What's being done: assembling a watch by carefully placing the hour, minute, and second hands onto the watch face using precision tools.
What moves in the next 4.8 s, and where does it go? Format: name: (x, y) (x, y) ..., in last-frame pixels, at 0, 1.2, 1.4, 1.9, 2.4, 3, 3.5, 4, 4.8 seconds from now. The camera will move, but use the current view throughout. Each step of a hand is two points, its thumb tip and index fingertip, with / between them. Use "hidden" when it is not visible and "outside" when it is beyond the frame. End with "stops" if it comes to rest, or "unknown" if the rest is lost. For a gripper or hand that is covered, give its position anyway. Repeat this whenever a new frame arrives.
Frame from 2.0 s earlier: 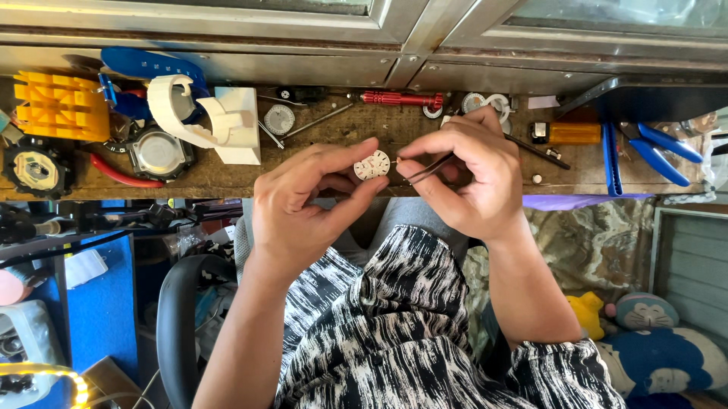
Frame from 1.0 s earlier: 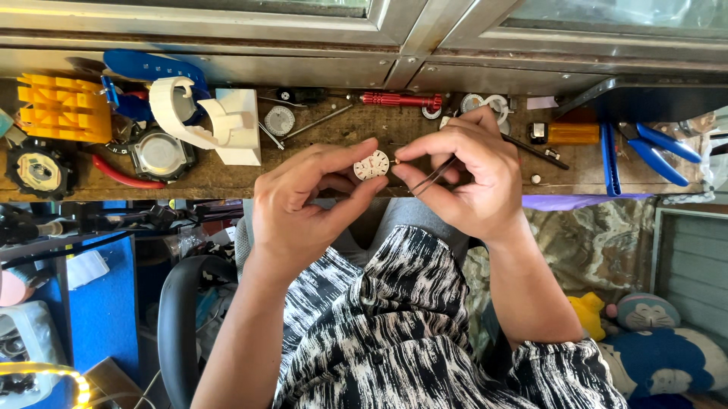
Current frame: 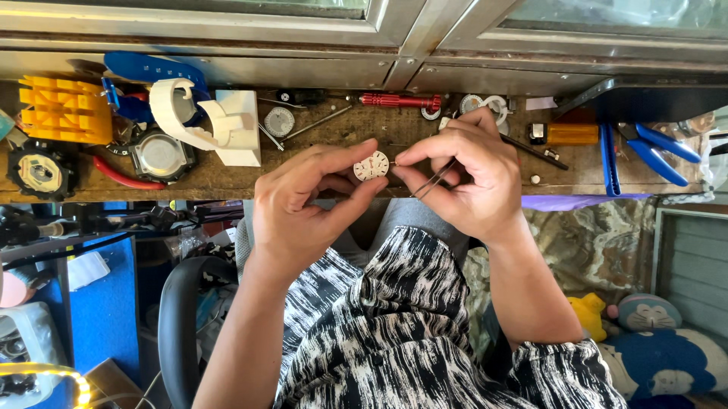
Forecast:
metal tweezers: (438, 176) (440, 181) (441, 182) (441, 182) (430, 186) (413, 192) (415, 188) (406, 149) (390, 153)
left hand: (381, 180)/(373, 148) (382, 182)/(372, 148) (383, 186)/(370, 150) (383, 187)/(371, 151) (378, 184)/(369, 147) (371, 196)/(351, 149) (369, 195)/(351, 158) (359, 192)/(336, 147) (360, 195)/(342, 160)
right hand: (395, 163)/(405, 160) (393, 168)/(403, 159) (394, 170)/(402, 158) (391, 169)/(400, 158) (388, 168)/(395, 156) (379, 170)/(383, 166) (387, 177)/(388, 161) (422, 153)/(416, 144) (400, 161)/(399, 150)

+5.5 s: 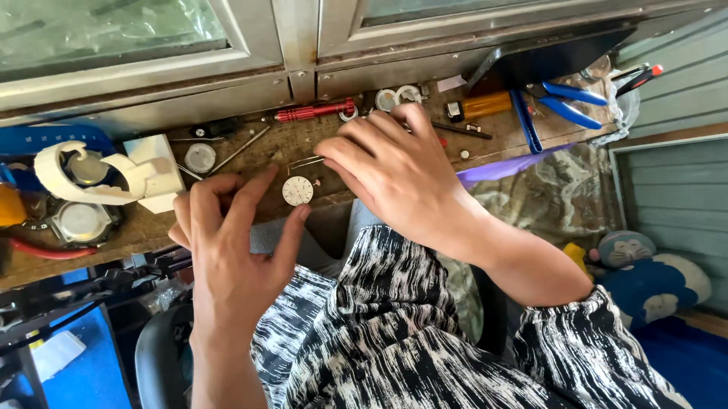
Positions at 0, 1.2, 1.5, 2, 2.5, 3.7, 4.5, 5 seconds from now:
metal tweezers: (313, 160) (300, 158) (299, 158) (299, 161) (301, 157) (300, 154) (298, 155) (295, 159)
left hand: (305, 211)/(276, 173) (291, 213)/(261, 175) (292, 212)/(262, 175) (292, 211)/(268, 179) (293, 212)/(272, 183) (292, 213)/(278, 188) (290, 214)/(276, 187) (285, 210)/(265, 181)
right hand: (334, 158)/(324, 146) (321, 140)/(300, 150) (326, 141)/(299, 153) (314, 151)/(301, 153) (326, 150)/(291, 154) (319, 151)/(293, 150) stops

